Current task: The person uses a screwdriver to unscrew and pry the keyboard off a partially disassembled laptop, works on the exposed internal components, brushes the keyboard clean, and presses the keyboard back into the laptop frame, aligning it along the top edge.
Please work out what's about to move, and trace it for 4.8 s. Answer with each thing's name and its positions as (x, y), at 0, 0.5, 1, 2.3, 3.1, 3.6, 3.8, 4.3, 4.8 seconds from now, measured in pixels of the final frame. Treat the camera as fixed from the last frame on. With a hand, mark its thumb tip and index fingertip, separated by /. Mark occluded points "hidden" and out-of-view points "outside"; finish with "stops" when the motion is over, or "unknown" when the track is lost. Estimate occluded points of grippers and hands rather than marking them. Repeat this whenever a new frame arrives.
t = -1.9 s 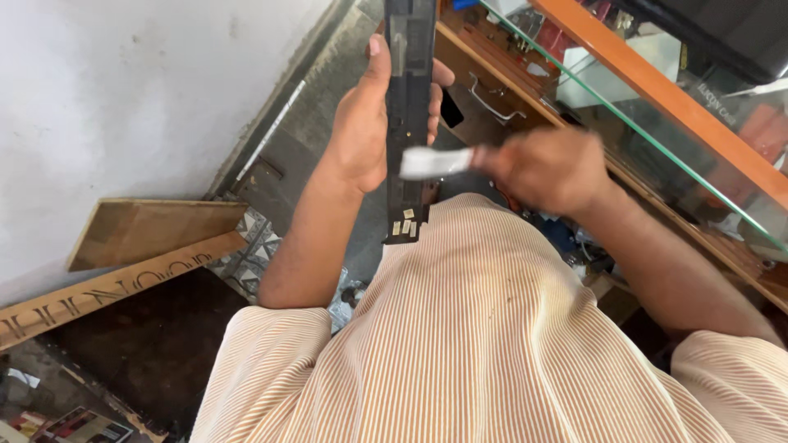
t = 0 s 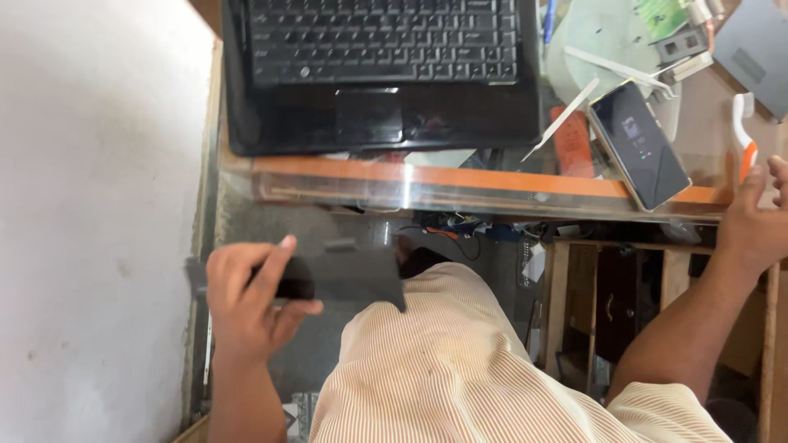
black Inspiron hinge cover strip: (302, 276) (346, 157) (368, 127) outside outside outside outside outside outside
left hand: (326, 301)/(291, 238) (415, 175)/(410, 116) (413, 133)/(420, 81) outside outside outside outside outside outside
right hand: (762, 168)/(773, 157) (541, 176)/(600, 139) (475, 151)/(500, 90) (498, 14)/outside outside outside (543, 2)/outside (546, 21)/outside (546, 24)/outside

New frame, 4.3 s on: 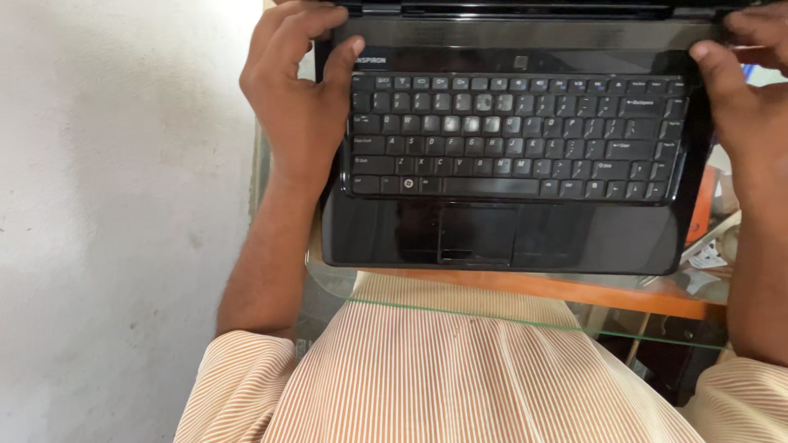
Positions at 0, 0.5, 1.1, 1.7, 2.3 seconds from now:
black Inspiron hinge cover strip: (522, 47) (521, 52) (519, 110) (518, 62) (516, 60)
left hand: (354, 39)/(338, 15) (348, 40)/(341, 21) (342, 74)/(320, 57) (345, 25)/(327, 22) (365, 59)/(349, 25)
right hand: (711, 75)/(734, 47) (708, 74)/(730, 40) (704, 102)/(722, 76) (676, 86)/(712, 40) (666, 90)/(705, 47)

